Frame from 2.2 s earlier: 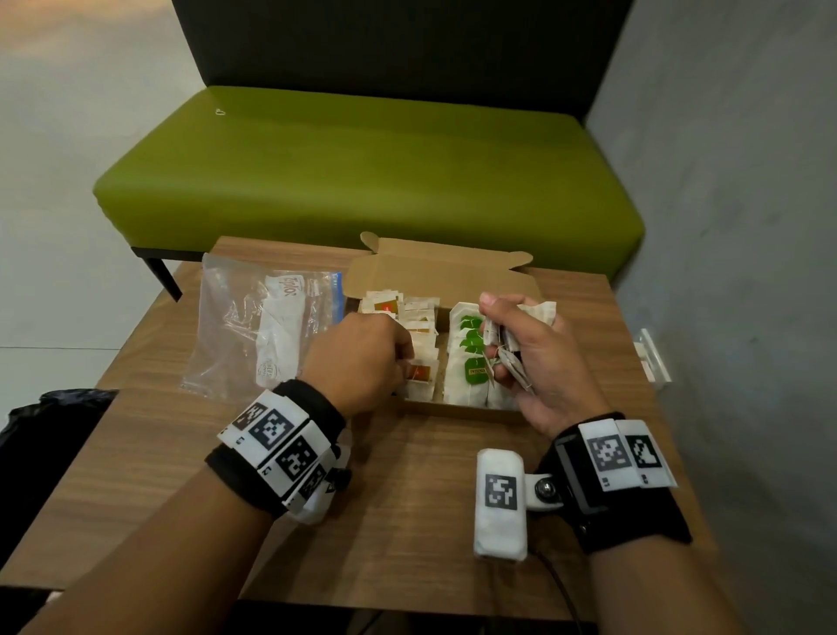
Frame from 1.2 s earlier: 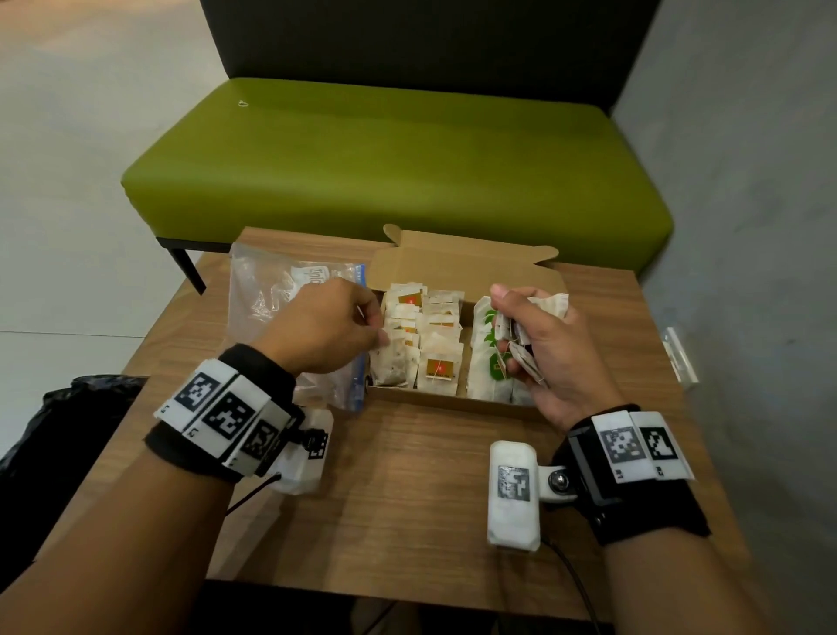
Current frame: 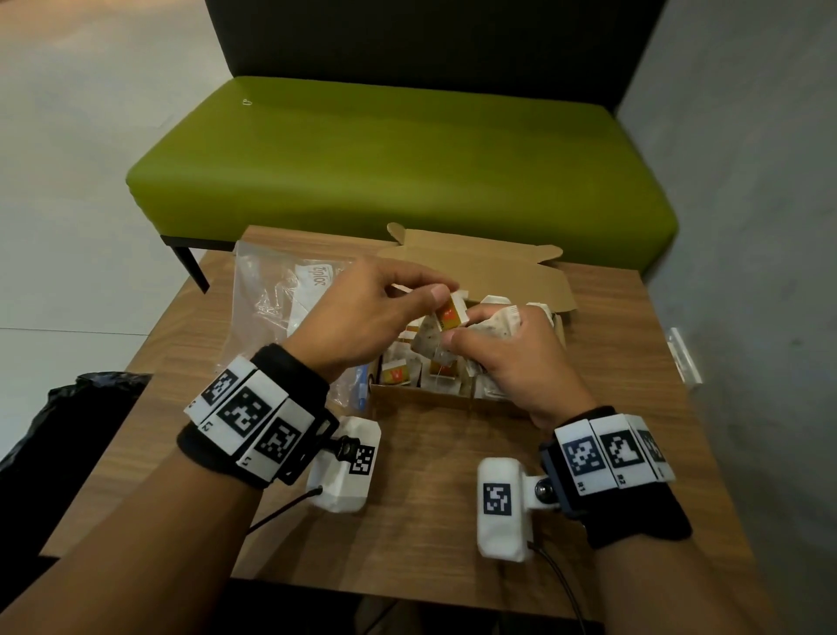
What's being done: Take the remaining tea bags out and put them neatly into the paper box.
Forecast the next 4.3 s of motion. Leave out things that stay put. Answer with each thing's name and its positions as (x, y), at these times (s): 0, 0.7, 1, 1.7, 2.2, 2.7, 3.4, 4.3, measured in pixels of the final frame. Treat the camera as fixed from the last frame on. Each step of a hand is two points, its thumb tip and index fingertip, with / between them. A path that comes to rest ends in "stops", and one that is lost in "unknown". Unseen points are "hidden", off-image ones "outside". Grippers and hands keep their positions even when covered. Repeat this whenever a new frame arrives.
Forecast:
bunch of white tea bags: (498, 325) (500, 321) (483, 335) (482, 339) (485, 337) (487, 334) (494, 332) (474, 350)
tea bag with orange tag: (438, 330) (440, 338) (418, 351) (404, 368) (408, 356) stops
left hand: (446, 284)/(458, 280) (443, 303)/(454, 295) (421, 323)/(427, 316) (410, 376)/(411, 347) (414, 362)/(404, 347) (428, 359)/(421, 327) (402, 293)/(407, 279) (410, 278)/(416, 280)
right hand: (444, 335)/(446, 340) (437, 322)/(444, 325) (438, 349)/(437, 349) (444, 350)/(442, 347) (445, 348)/(445, 347) (444, 342)/(447, 342) (451, 335)/(456, 334) (433, 371)/(442, 363)

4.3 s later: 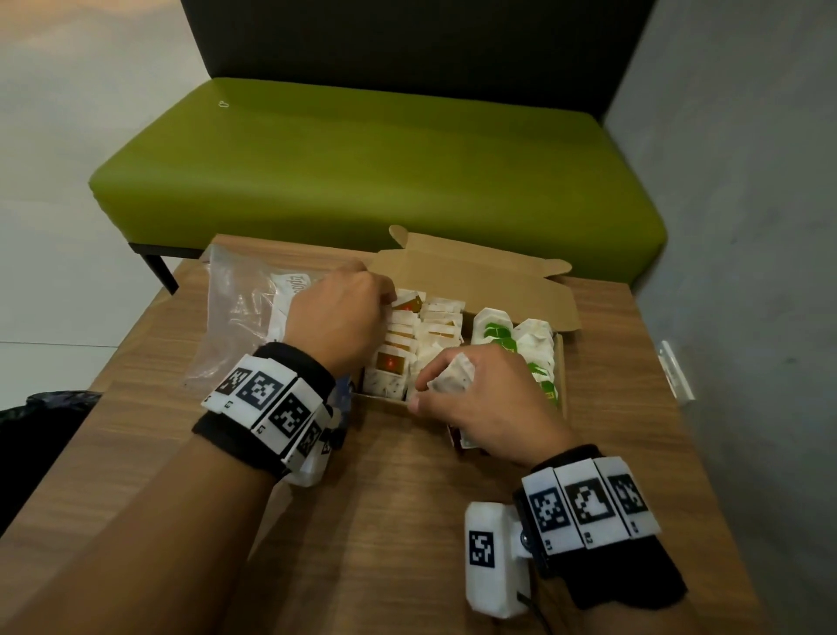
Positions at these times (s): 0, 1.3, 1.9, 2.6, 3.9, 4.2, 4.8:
bunch of white tea bags: (454, 374) (449, 394) (447, 394) (441, 393) (430, 394) (429, 392) (456, 383)
tea bag with orange tag: (387, 372) (387, 372) (388, 389) (376, 394) hidden (377, 387) (385, 393)
left hand: (385, 294)/(393, 295) (405, 340)/(403, 318) (396, 348)/(396, 341) (402, 365)/(400, 351) (401, 417)/(381, 384) (381, 392)/(374, 375) (402, 382)/(397, 373)
right hand: (408, 398)/(418, 389) (421, 422)/(412, 415) (420, 422)/(412, 418) (407, 422)/(403, 414) (394, 421)/(409, 412) (390, 420)/(404, 412) (418, 408)/(428, 404)

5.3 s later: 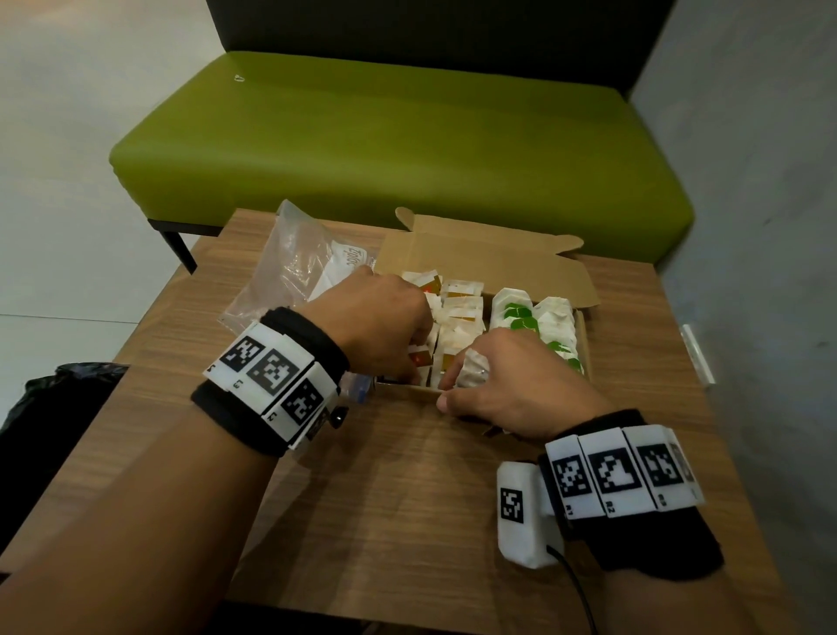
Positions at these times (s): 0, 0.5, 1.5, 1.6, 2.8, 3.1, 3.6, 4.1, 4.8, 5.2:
bunch of white tea bags: (472, 369) (476, 372) (514, 299) (519, 300) (520, 314) (515, 314) (521, 332) (546, 348) (533, 325) (520, 321)
tea bag with orange tag: hidden hidden hidden (499, 323) (490, 255) (482, 267) (467, 297) (462, 370) (463, 375) (455, 368)
left hand: (424, 371)/(410, 348) (437, 373)/(410, 332) (528, 339)/(490, 317) (516, 336)/(492, 312) (469, 263)/(465, 257) (466, 271)/(468, 264) (475, 271)/(467, 276) (467, 347)/(466, 344) (464, 352)/(465, 350) (504, 316)/(505, 281)
right hand: (433, 400)/(449, 391) (435, 404)/(449, 389) (538, 258)/(492, 268) (540, 261)/(494, 265) (489, 274)/(481, 269) (473, 277)/(483, 299) (466, 312)/(487, 292) (492, 337)/(498, 339) (527, 321)/(517, 280) (485, 339)/(480, 290)

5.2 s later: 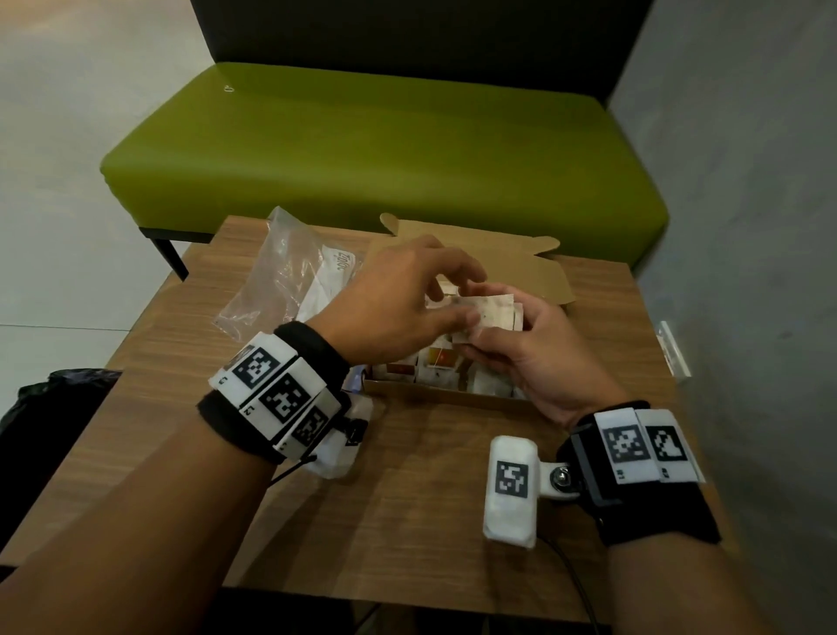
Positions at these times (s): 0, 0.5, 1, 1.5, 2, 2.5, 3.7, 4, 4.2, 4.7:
bunch of white tea bags: (497, 317) (491, 315) (536, 315) (564, 310) (460, 364) (459, 375) (510, 310) (501, 314) (480, 320) (474, 335)
tea bag with orange tag: (487, 312) (473, 267) (448, 250) (421, 241) (447, 234) (436, 224) (429, 275) (421, 271) (425, 265) (427, 287)
left hand: (481, 311)/(482, 280) (473, 279)/(461, 287) (434, 246)/(443, 251) (411, 222)/(416, 242) (434, 212)/(439, 229) (418, 199)/(426, 227) (454, 246)/(430, 264) (437, 253)/(422, 240) (430, 238)/(426, 237) (440, 265)/(433, 249)
right hand: (465, 335)/(460, 288) (496, 276)/(472, 271) (532, 275)/(537, 289) (557, 258)/(564, 278) (436, 281)/(423, 285) (425, 309)/(421, 314) (479, 254)/(477, 248) (463, 265)/(465, 261) (445, 270)/(454, 267) (441, 275)/(451, 271)

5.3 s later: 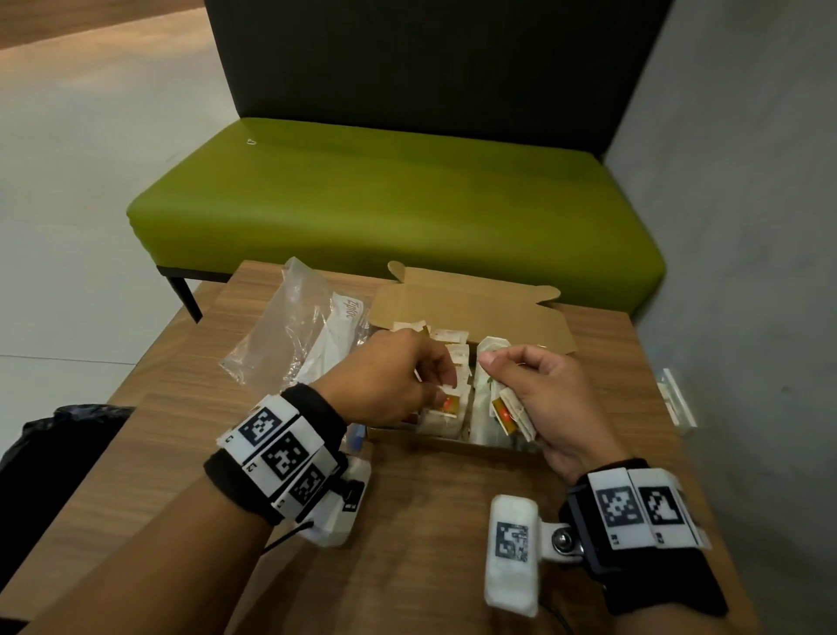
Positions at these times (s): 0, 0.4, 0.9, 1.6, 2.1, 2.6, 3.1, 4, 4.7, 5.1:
bunch of white tea bags: (510, 411) (508, 397) (493, 391) (489, 366) (493, 359) (486, 387) (537, 360) (482, 418) hidden hidden
tea bag with orange tag: hidden hidden hidden hidden hidden (475, 355) (444, 282) (450, 342) (384, 375) (395, 395)
left hand: (449, 395)/(454, 385) (448, 396)/(453, 390) (468, 353)/(463, 343) (444, 313)/(442, 318) (393, 303)/(401, 301) (471, 346)/(473, 334) (441, 294)/(445, 285) (418, 403)/(408, 374) (383, 378)/(383, 370) (390, 377)/(390, 385)
right hand: (479, 353)/(480, 366) (506, 330)/(492, 358) (501, 322)/(478, 356) (479, 330)/(470, 329) (494, 316)/(476, 325) (506, 308)/(455, 329) (529, 289)/(531, 325) (459, 352)/(456, 350) (396, 414)/(407, 421) (411, 391)/(401, 386)

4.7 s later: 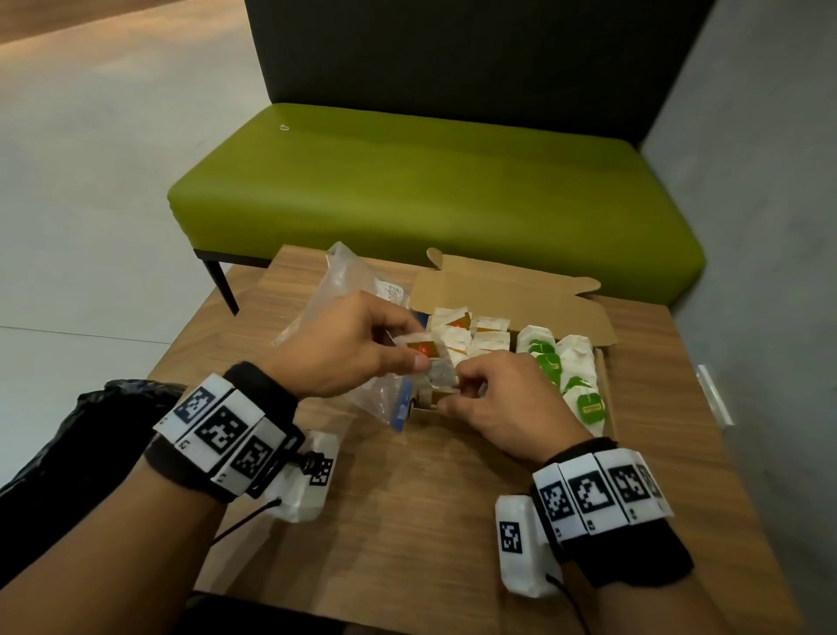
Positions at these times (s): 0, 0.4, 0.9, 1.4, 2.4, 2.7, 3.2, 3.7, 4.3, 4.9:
tea bag with orange tag: (429, 360) (438, 380) (446, 389) (445, 392) (441, 394) (441, 392) (446, 391) stops
left hand: (430, 362)/(430, 355) (434, 362)/(433, 369) (446, 388)/(445, 381) (440, 401)/(442, 401) (429, 403)/(439, 405) (430, 404)/(440, 404) (444, 382)/(445, 381) (454, 393)/(453, 377) (434, 390)/(430, 381) (466, 389)/(433, 358)
right hand: (438, 398)/(450, 405) (452, 376)/(443, 371) (463, 376)/(447, 374) (448, 372)/(444, 367) (437, 383)/(428, 362) (437, 378)/(431, 376) (449, 360)/(449, 365) (451, 359)/(445, 337) (457, 426)/(475, 415) (461, 406)/(481, 403)

